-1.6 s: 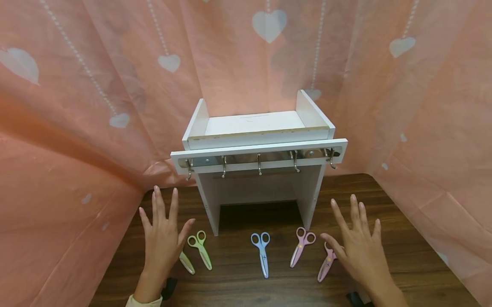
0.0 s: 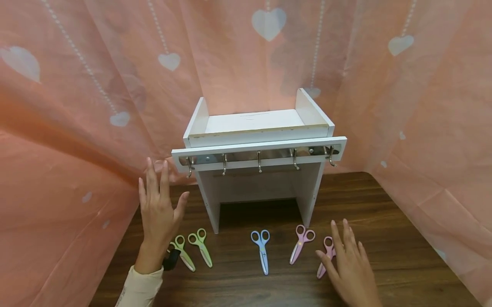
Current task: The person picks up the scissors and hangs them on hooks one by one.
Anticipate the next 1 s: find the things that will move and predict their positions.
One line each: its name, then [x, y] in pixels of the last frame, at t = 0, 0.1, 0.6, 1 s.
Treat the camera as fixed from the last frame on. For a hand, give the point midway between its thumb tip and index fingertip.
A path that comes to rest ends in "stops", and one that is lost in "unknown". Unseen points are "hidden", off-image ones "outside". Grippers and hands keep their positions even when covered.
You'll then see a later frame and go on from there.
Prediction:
left hand: [181, 176] [180, 175] [175, 165] [173, 158]

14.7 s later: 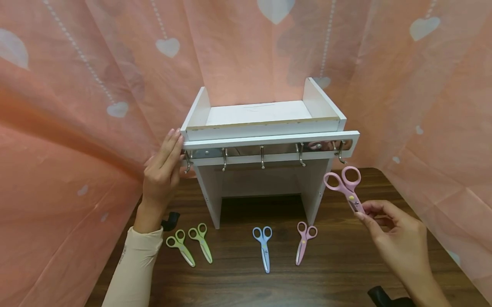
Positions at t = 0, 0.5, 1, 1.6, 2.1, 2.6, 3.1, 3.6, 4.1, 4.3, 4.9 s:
pink scissors: [348, 193] [346, 189] [344, 185] [342, 185] [341, 184] [341, 183] [339, 181] [339, 180] stops
right hand: [364, 213] [362, 207] [359, 204] [357, 203] [356, 201] [354, 201] [352, 203] [352, 203] [350, 202] [348, 202] [343, 200]

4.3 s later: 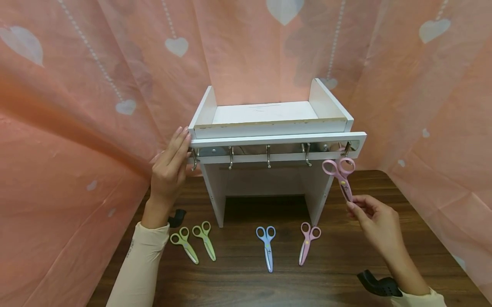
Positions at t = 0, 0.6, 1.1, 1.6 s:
right hand: [353, 203] [348, 200] [346, 204] [337, 219]

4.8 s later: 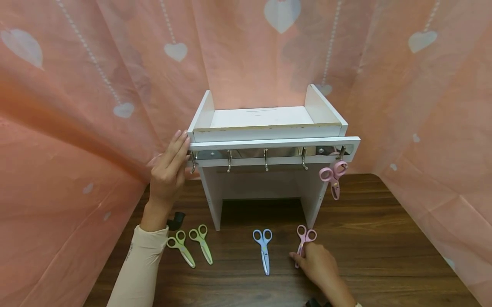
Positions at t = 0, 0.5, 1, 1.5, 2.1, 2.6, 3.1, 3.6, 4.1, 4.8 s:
pink scissors: [303, 244] [303, 244] [304, 244] [303, 244] [304, 245] [305, 245] [298, 246] stops
right hand: [301, 258] [302, 262] [306, 264] [305, 261] [307, 265] [311, 267] [314, 269] [314, 268] [312, 264] [314, 261]

